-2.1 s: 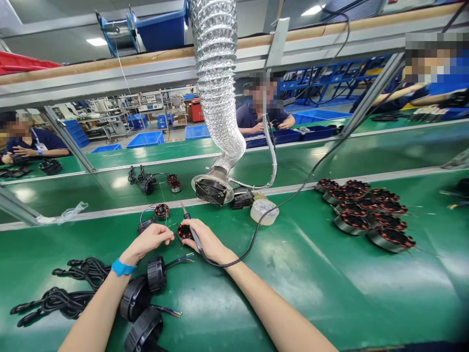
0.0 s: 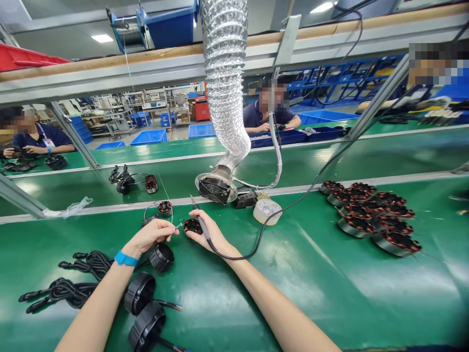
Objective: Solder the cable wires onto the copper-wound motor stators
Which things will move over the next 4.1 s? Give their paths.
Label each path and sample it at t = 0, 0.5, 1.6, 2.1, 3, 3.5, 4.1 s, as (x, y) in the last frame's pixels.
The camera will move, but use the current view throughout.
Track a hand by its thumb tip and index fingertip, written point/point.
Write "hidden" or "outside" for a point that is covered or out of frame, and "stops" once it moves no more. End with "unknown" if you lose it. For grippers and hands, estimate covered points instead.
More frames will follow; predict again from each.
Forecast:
left hand: (176, 229)/(176, 235) (184, 231)/(184, 234) (185, 228)/(181, 236) (181, 222)/(176, 226) stops
right hand: (188, 233)/(190, 216) (186, 226)/(189, 217) (188, 226)/(186, 218) (197, 215)/(192, 208) stops

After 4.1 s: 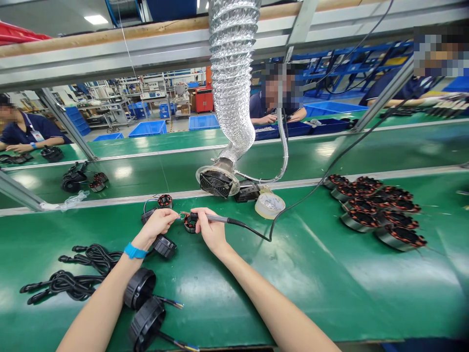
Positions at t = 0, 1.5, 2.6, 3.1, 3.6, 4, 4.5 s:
soldering iron: (212, 218) (209, 218) (194, 220) (198, 219) (203, 220) (214, 228) (212, 226)
right hand: (200, 210)/(191, 212) (198, 208)/(191, 206) (187, 216)/(181, 202) (188, 217)/(184, 202) (193, 212)/(191, 202) (200, 218)/(191, 222) (199, 217)/(190, 222)

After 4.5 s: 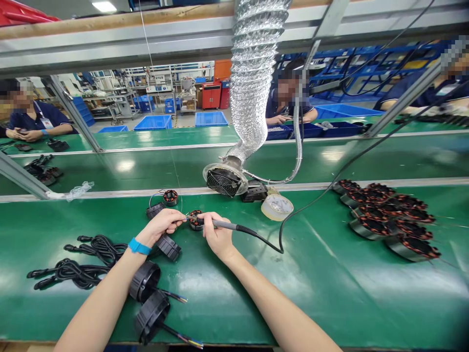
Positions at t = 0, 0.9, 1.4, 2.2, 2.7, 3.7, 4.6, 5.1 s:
soldering iron: (220, 224) (221, 220) (225, 218) (213, 220) (198, 221) (206, 224) (209, 220) (227, 226)
right hand: (207, 214)/(197, 218) (209, 210)/(200, 215) (213, 208)/(203, 213) (201, 209)/(195, 203) (191, 215)/(184, 202) (194, 223)/(194, 206) (193, 220)/(199, 201) (216, 212)/(202, 222)

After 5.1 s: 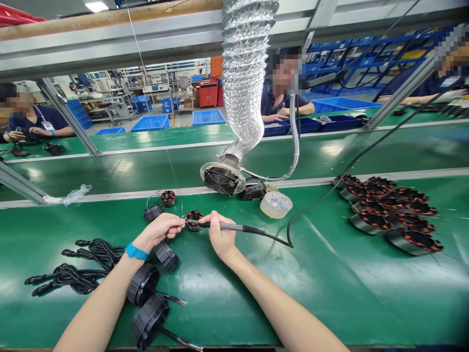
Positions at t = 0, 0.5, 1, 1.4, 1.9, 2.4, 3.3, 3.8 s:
soldering iron: (224, 226) (224, 223) (225, 220) (217, 225) (205, 223) stops
black motor cap with cable: (166, 256) (166, 256) (166, 255) (165, 256) (165, 252) (169, 248) (168, 248) (172, 243)
thin solder wire: (180, 197) (180, 197) (179, 197) (179, 197) (175, 196) (174, 195) (170, 193) (169, 193)
right hand: (213, 212)/(199, 223) (213, 209)/(200, 221) (218, 206)/(203, 216) (206, 211)/(198, 210) (192, 226)/(192, 204) stops

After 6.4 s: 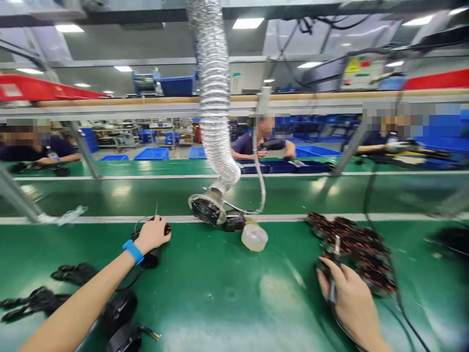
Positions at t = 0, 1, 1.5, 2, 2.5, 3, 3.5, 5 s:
soldering iron: (333, 279) hidden hidden (293, 274) (291, 288) (218, 276) (192, 260) (195, 257)
copper-wound stator: (166, 231) (165, 183) (168, 194) stops
black motor cap with cable: (150, 258) (141, 190) (152, 193) (148, 197) (112, 198) stops
copper-wound stator with cap and cable: (156, 221) (152, 177) (155, 189) stops
copper-wound stator: (327, 274) hidden hidden (275, 273) (276, 280) (206, 274) (180, 255) (183, 252)
thin solder wire: (156, 208) (167, 169) (147, 186) (122, 207) (154, 229) (164, 223) (165, 226) (161, 225)
left hand: (171, 230)/(165, 223) (180, 192)/(177, 184) (166, 194)/(161, 194) (126, 225)/(123, 223) (153, 240)/(150, 250) (175, 239)/(171, 245) (175, 241)/(172, 249) (176, 262)/(174, 269)

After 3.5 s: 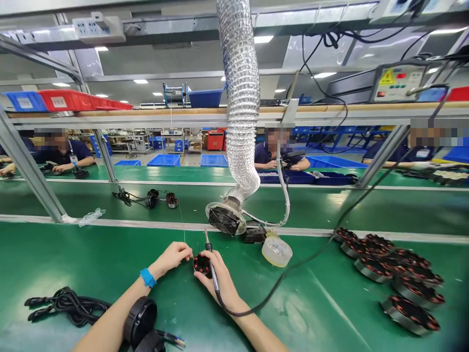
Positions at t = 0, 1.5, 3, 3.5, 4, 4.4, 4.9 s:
black motor cap with cable: (141, 319) (141, 319) (153, 311) (177, 281) (176, 285) (176, 290) (176, 295)
thin solder wire: (184, 233) (180, 232) (175, 243) (188, 226) (191, 224) (185, 226) (178, 228)
left hand: (194, 249)/(191, 257) (197, 272)/(193, 280) (180, 303)/(174, 311) (198, 259)/(197, 263) (201, 263)/(202, 265) (201, 261)/(200, 268) (199, 269)/(198, 273)
right hand: (200, 272)/(200, 255) (202, 272)/(204, 254) (205, 267)/(207, 252) (205, 267)/(207, 248) (205, 257)/(207, 248) (203, 261)/(208, 251) (200, 266)/(207, 254)

